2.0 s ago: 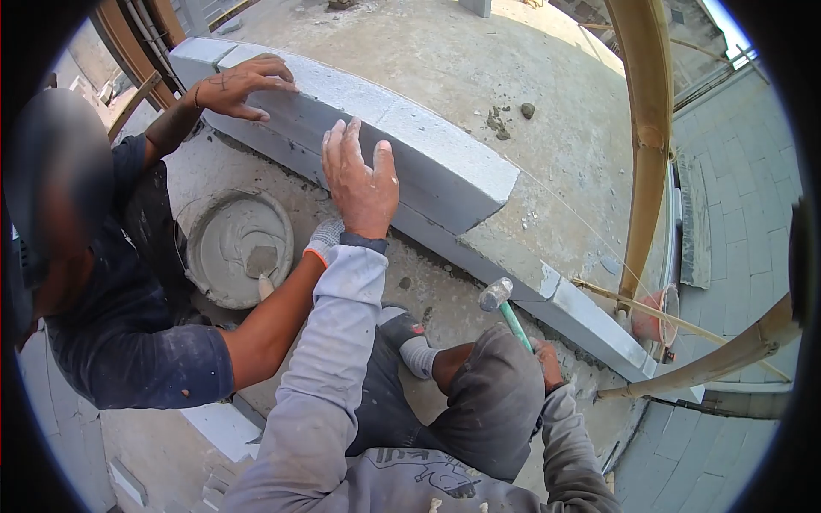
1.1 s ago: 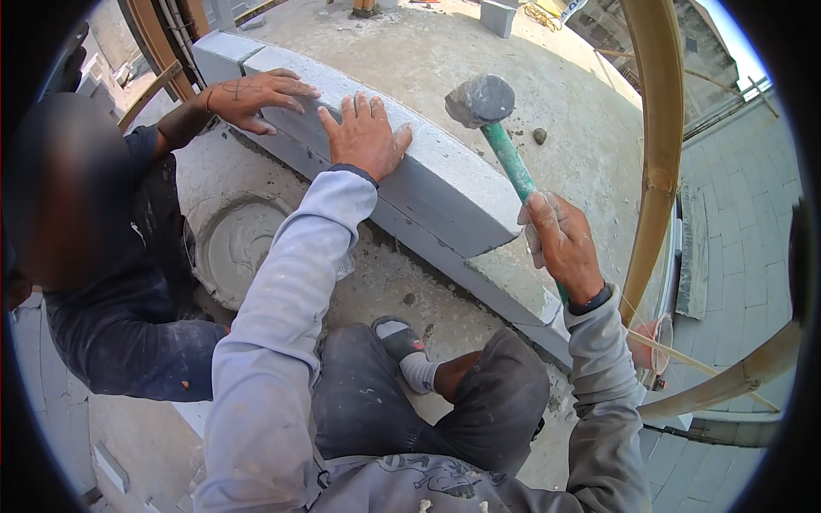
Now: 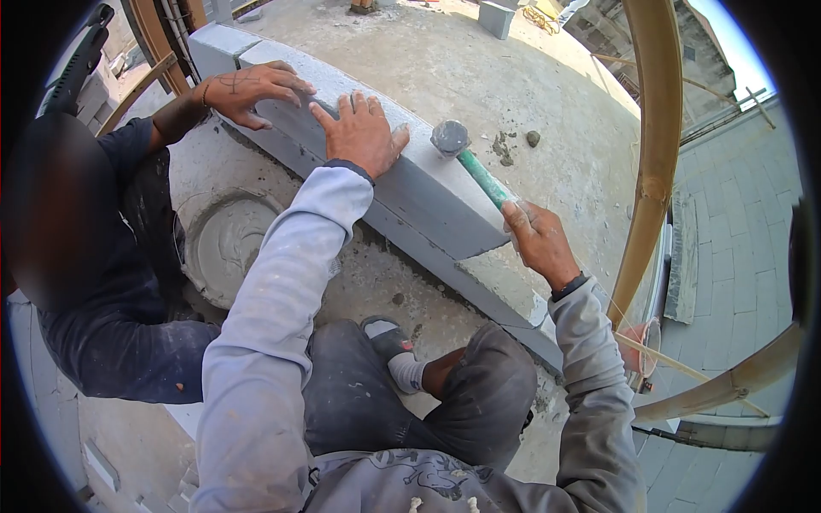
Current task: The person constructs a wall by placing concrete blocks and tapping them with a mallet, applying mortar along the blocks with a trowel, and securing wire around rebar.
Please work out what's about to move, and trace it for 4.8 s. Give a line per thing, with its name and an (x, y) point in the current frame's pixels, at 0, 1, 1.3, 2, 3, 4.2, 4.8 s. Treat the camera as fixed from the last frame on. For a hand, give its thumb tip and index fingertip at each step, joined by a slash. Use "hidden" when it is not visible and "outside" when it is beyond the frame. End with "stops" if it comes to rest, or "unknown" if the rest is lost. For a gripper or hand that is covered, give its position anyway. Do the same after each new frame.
green-handled rubber mallet: (477, 172) (496, 190) (510, 183) (541, 164) (494, 165) (521, 154) (528, 206)
right hand: (509, 206)/(516, 230) (525, 222)/(531, 242) (539, 217)/(535, 248) (555, 201)/(535, 236) (517, 194)/(506, 229) (536, 204)/(527, 231) (544, 253)/(535, 270)

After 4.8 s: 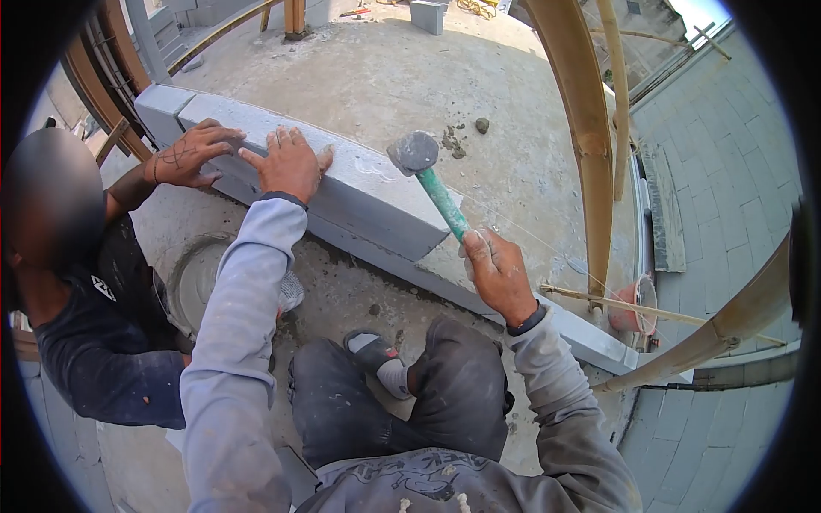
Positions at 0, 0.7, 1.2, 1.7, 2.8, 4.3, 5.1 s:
green-handled rubber mallet: (439, 195) (489, 301) hidden hidden (475, 404) stops
left hand: (327, 152)/(289, 129) (325, 151)/(289, 129) (326, 157)/(304, 139) (344, 273)/(316, 260) outside outside outside
right hand: (469, 237)/(470, 255) (504, 326)/(501, 343) (449, 395)/(454, 395) (487, 363)/(491, 361) (665, 452)/(662, 444) outside outside

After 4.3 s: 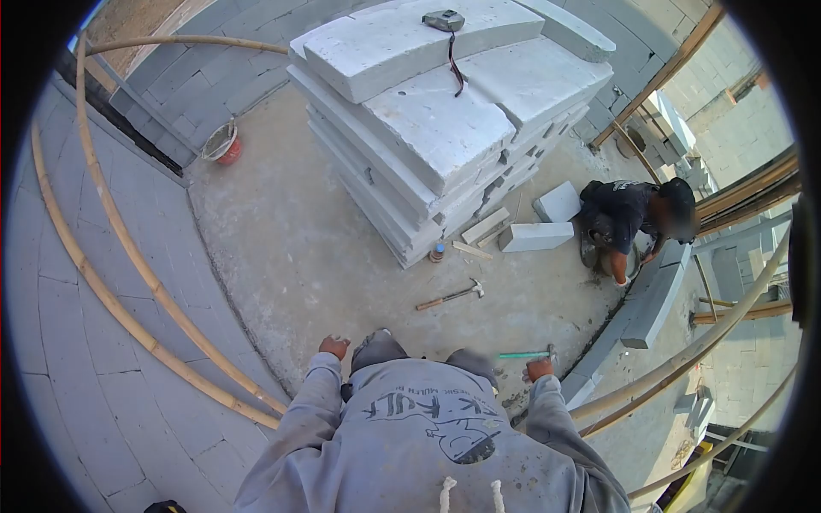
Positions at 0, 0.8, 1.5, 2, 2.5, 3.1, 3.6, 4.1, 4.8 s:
wooden-handled claw hammer: (453, 296) (453, 296) (453, 296) (462, 315) (335, 298) (292, 102) (240, 64) stops
left hand: (350, 340)/(338, 336) (259, 267)/(260, 267) (270, 219)/(270, 218) (311, 212)/(308, 212) (234, 163)/(236, 165) (224, 132)/(222, 139) (221, 130)/(223, 138) (224, 138)/(231, 141) (220, 140)/(228, 142)
right hand: (523, 366)/(525, 370) (405, 291)/(405, 298) (418, 314)/(421, 323) (447, 330)/(450, 335) (331, 322)/(346, 320) (307, 137)/(315, 137) (260, 103)/(264, 102) (227, 133)/(228, 130) (226, 135)/(227, 135)

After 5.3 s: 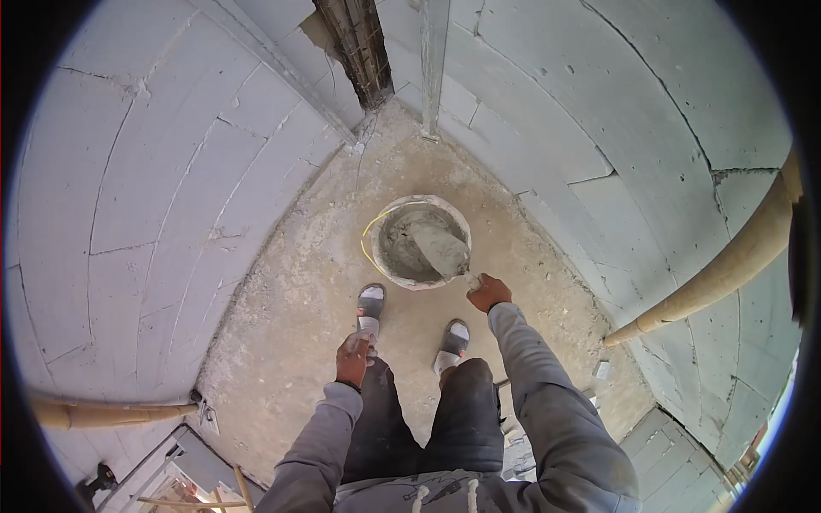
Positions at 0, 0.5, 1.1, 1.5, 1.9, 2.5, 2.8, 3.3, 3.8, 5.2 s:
mortar trowel: (452, 260) (484, 266) hidden hidden hidden hidden hidden hidden hidden hidden
left hand: (365, 336)/(370, 335) (346, 380)/(348, 373) (273, 256)/(279, 256) (302, 284)/(306, 287) (283, 319)/(291, 321) (357, 348)/(357, 343) (324, 311)/(330, 312) (317, 278)/(321, 276) (349, 278)/(347, 271) (347, 250)/(348, 248)
right hand: (470, 295)/(478, 286) (530, 348)/(534, 339) unknown

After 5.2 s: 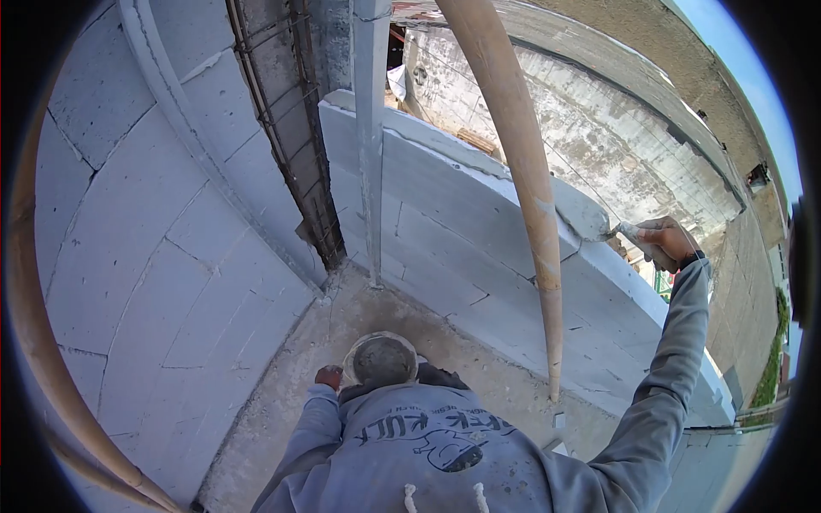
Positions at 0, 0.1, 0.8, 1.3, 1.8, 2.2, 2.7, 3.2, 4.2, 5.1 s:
mortar trowel: (594, 221) (608, 238) (420, 406) (384, 380) stops
left hand: (341, 371)/(341, 370) (327, 369)/(326, 368) (300, 385)/(295, 385) (342, 366)/(339, 366) outside outside unknown
right hand: (640, 237)/(634, 241) (648, 263)/(642, 271) (423, 426)/(422, 431) (405, 482)/(407, 478) outside unknown

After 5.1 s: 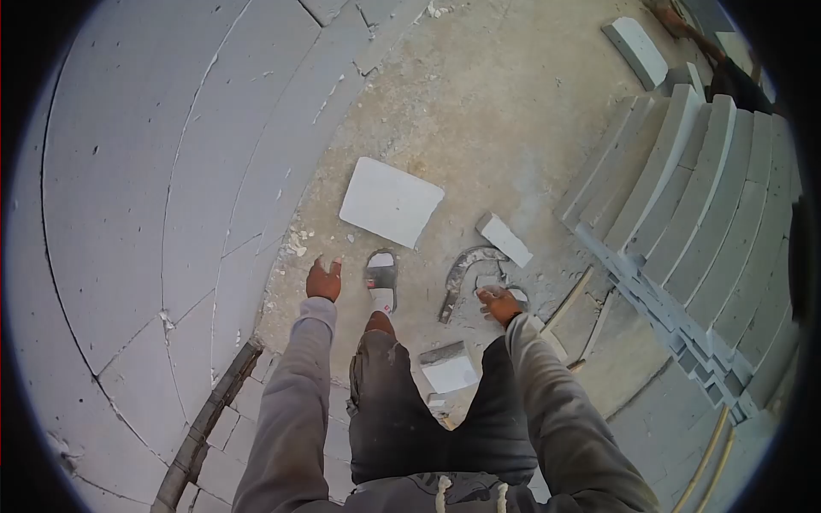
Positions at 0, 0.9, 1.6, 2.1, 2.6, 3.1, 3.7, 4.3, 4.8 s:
cut concrete block with a jagged edge: (390, 201) (411, 213) (571, 434) outside outside outside outside outside outside
left hand: (338, 260)/(321, 257) (372, 212)/(374, 217) (526, 372)/(497, 349) (616, 501)/(604, 498) outside outside outside outside outside
right hand: (479, 291)/(481, 295) (422, 219)/(446, 238) (561, 448)/(573, 439) outside outside outside outside outside outside

